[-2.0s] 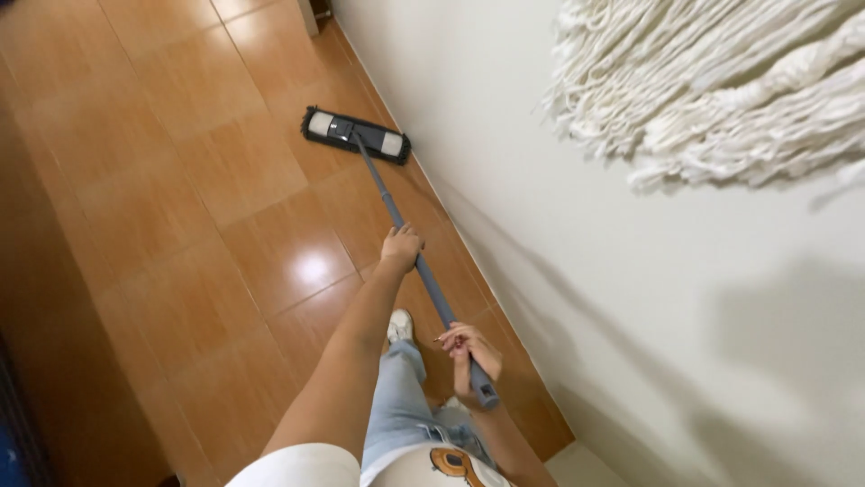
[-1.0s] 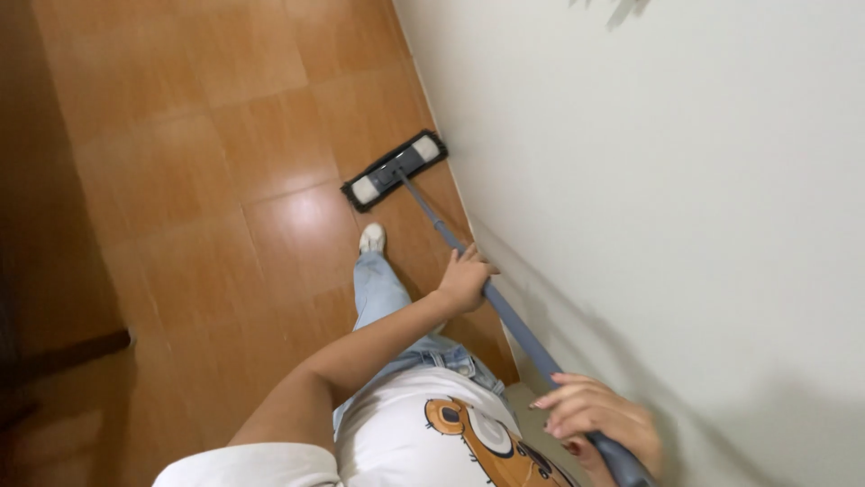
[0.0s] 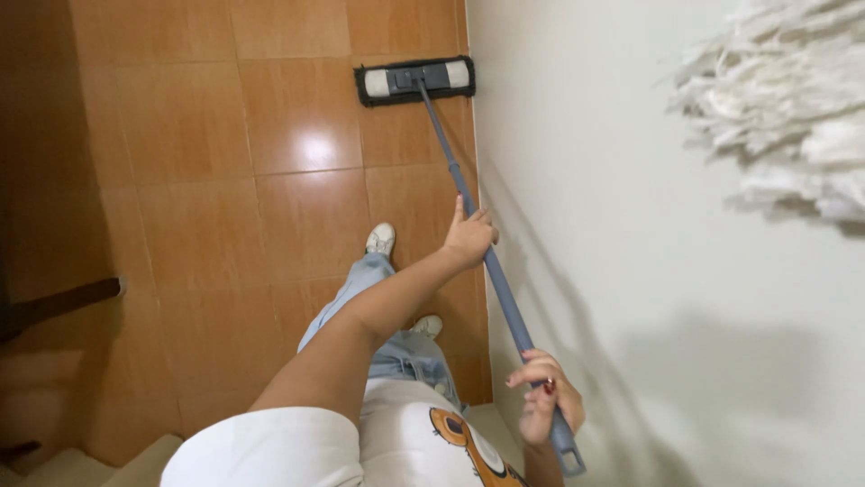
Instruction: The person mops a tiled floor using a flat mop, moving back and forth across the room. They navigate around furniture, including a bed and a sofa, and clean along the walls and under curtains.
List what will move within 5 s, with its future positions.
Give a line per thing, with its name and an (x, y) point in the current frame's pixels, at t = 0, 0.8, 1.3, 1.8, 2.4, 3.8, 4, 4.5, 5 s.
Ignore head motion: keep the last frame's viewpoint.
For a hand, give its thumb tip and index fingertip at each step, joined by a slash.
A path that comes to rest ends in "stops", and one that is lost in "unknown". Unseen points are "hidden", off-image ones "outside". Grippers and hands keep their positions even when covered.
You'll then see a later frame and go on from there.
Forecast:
gray-handled flat mop: (457, 176) (439, 144) (452, 343) (432, 336) (354, 196) (281, 374) (233, 354) (149, 343) (327, 342)
left hand: (479, 248)/(491, 245) (463, 209)/(475, 195) (506, 393)/(514, 379) (482, 380)/(493, 367) (409, 232)/(416, 219) (381, 352)/(375, 340) (341, 330)/(330, 310) (260, 322)/(261, 304) (417, 328)/(414, 314)
right hand: (553, 387)/(532, 400) (520, 324)/(504, 334) outside outside (431, 379)/(431, 390) outside (401, 450)/(396, 459) (270, 418)/(284, 431) (517, 461)/(539, 468)

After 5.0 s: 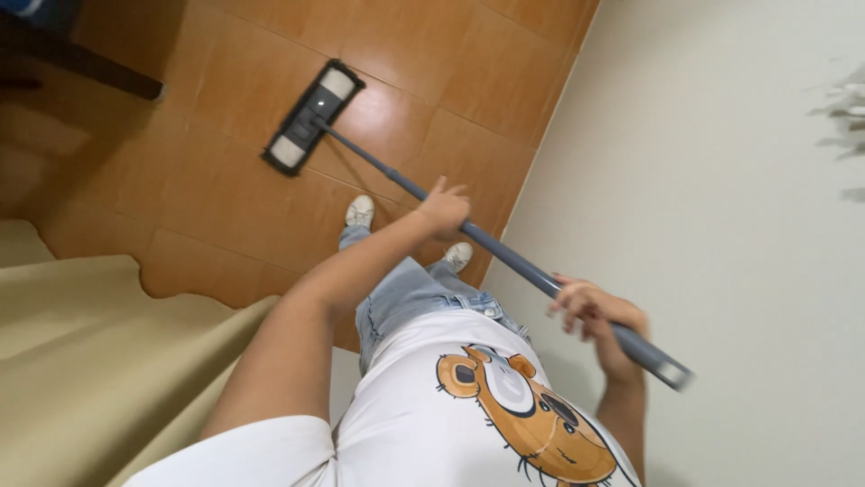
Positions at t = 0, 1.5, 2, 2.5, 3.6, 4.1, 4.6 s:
gray-handled flat mop: (400, 180) (533, 203) (445, 159) (281, 96) (591, 235) (542, 209) (355, 136)
left hand: (458, 234)/(460, 221) (575, 247)/(579, 248) (510, 218)/(515, 222) (350, 162)/(360, 159) (611, 287)/(629, 279) (586, 272)/(579, 269) (436, 194)/(442, 189)
right hand: (591, 308)/(590, 339) (832, 373)/(776, 383) (710, 295)/(650, 304) (402, 200)/(397, 225) (757, 433)/(739, 451) (797, 421)/(755, 436) (571, 222)/(564, 256)

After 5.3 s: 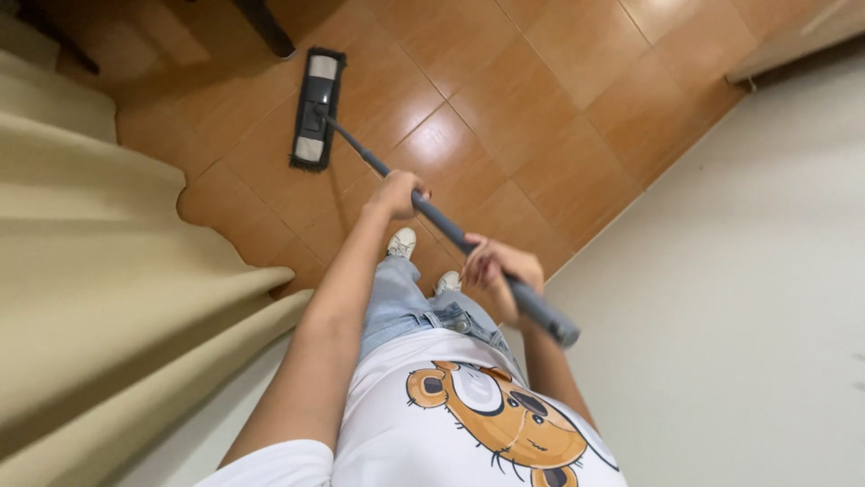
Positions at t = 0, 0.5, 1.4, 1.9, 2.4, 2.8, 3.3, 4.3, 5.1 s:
gray-handled flat mop: (374, 162) (413, 281) (258, 187) (99, 134) (59, 140) (41, 73) (41, 93) (107, 109) (226, 210)
left hand: (418, 202)/(424, 199) (469, 298)/(474, 290) (340, 214)/(341, 213) (257, 187)/(241, 166) (208, 209)/(203, 213) (186, 140)/(178, 152) (216, 156)/(207, 174) (248, 162)/(239, 175) (367, 236)/(360, 251)
right hand: (488, 259)/(483, 283) (643, 446)/(630, 444) (402, 306)/(395, 333) (194, 237)/(203, 258) (122, 302)/(148, 309) (96, 221)/(114, 228) (104, 215)/(119, 238) (175, 222)/(186, 235) (357, 327)/(376, 334)

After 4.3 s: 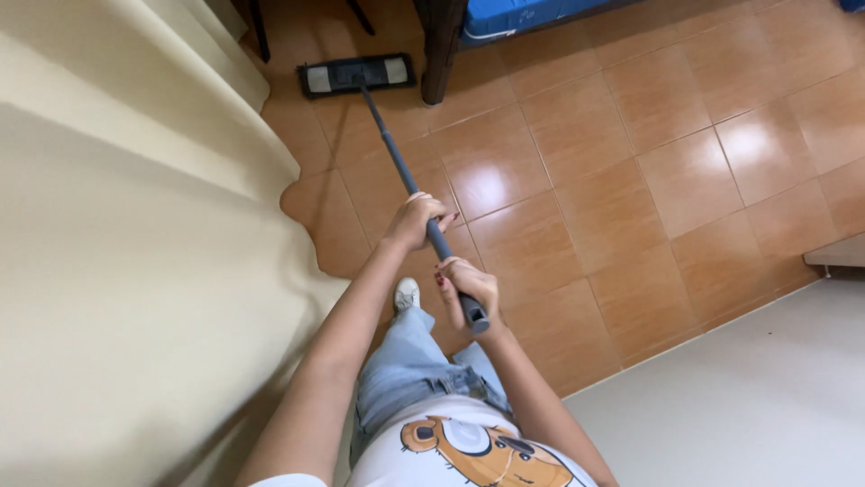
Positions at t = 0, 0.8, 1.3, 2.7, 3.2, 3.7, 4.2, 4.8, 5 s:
gray-handled flat mop: (393, 150) (468, 273) (377, 139) (308, 34) (318, 39) outside (284, 1) (296, 5) (294, 11)
left hand: (452, 218)/(438, 225) (550, 328)/(537, 338) (450, 193)/(439, 201) (375, 105)/(382, 95) (398, 131)/(413, 116) (349, 83)/(364, 64) (345, 83)/(350, 60) (375, 111)/(382, 106) (374, 123)/(375, 119)
right hand: (444, 276)/(445, 289) (602, 440)/(607, 450) (457, 246)/(457, 257) (360, 132)/(365, 137) (395, 148)/(397, 166) (315, 129)/(332, 126) (331, 141)/(334, 129) (341, 136)/(357, 137) (333, 152)/(343, 154)

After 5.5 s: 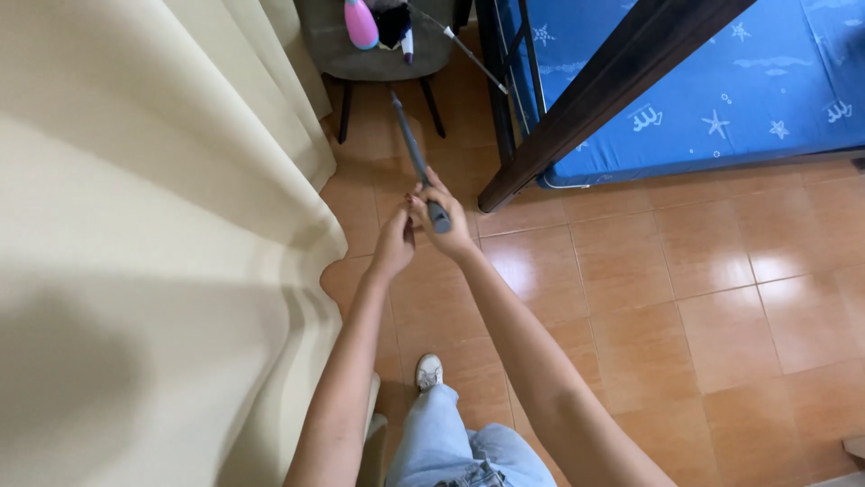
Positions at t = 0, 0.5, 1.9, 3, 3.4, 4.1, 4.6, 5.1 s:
gray-handled flat mop: (407, 133) (436, 204) (464, 280) (466, 371) outside outside (505, 480) outside
left hand: (414, 222)/(421, 189) (472, 313)/(490, 289) (558, 371)/(540, 351) (538, 450)/(526, 445) outside outside outside outside
right hand: (412, 201)/(416, 204) (476, 353)/(479, 356) (572, 473)/(577, 470) outside outside outside outside outside

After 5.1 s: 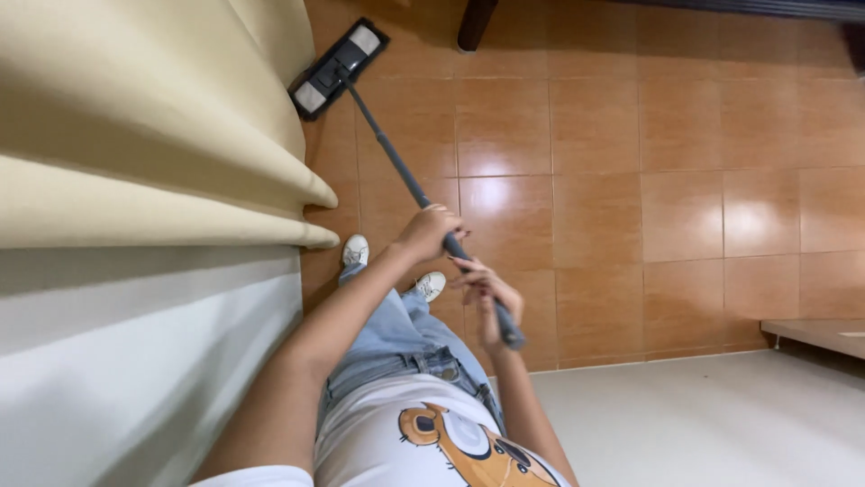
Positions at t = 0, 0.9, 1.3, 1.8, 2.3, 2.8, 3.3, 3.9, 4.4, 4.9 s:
gray-handled flat mop: (389, 150) (369, 124) (359, 72) (425, 109) (567, 218) (493, 214) (423, 238) (664, 304) (650, 310) (489, 326)
left hand: (460, 236)/(456, 237) (456, 224)/(454, 221) (468, 149)/(467, 150) (521, 157)/(525, 152) (649, 250)/(654, 246) (553, 224)/(555, 224) (467, 250)/(474, 245) (707, 330)/(724, 327) (706, 334)/(714, 336) (533, 325)/(543, 317)
right hand: (484, 291)/(471, 303) (471, 259)/(462, 276) (502, 161)/(484, 183) (582, 188)/(589, 210) outside/(861, 324) (769, 265)/(741, 288) (611, 314)/(608, 334) outside outside (741, 387)/(715, 399)

